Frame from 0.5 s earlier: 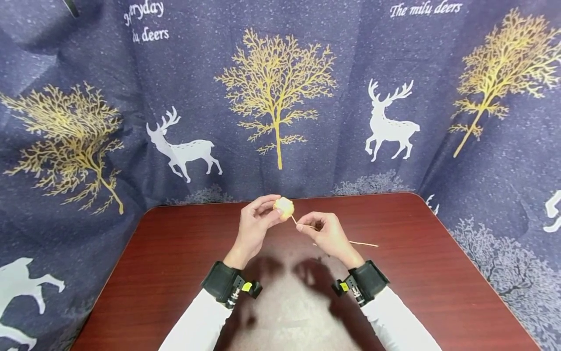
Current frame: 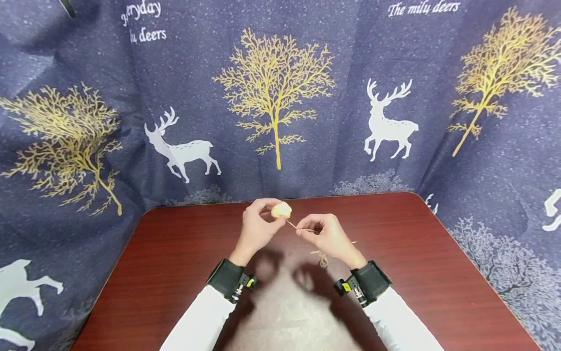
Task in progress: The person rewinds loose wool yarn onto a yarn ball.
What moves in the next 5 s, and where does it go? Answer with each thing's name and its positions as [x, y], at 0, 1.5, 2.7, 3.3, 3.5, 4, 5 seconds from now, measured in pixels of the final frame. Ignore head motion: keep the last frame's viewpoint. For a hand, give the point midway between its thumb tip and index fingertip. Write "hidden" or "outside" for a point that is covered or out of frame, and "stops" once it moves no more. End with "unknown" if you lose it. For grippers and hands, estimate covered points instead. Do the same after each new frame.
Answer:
pale yellow yarn ball: [281, 212] [271, 202] [288, 211] [282, 226] [292, 246] [298, 236] [296, 251]
left hand: [283, 212] [271, 202] [285, 213] [283, 229] [292, 248] [295, 237] [294, 253]
right hand: [297, 231] [300, 235] [300, 227] [308, 228] [312, 216] [304, 216] [306, 215]

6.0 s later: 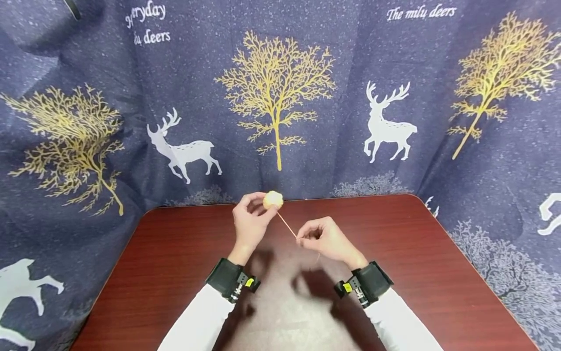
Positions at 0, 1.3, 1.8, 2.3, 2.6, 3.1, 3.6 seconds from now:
pale yellow yarn ball: [273, 201] [276, 201] [297, 239] [291, 217] [292, 220] [286, 230] [284, 225]
left hand: [271, 203] [275, 203] [296, 238] [288, 219] [290, 220] [285, 227] [282, 224]
right hand: [298, 241] [297, 237] [303, 216] [294, 225] [296, 227] [284, 234] [284, 227]

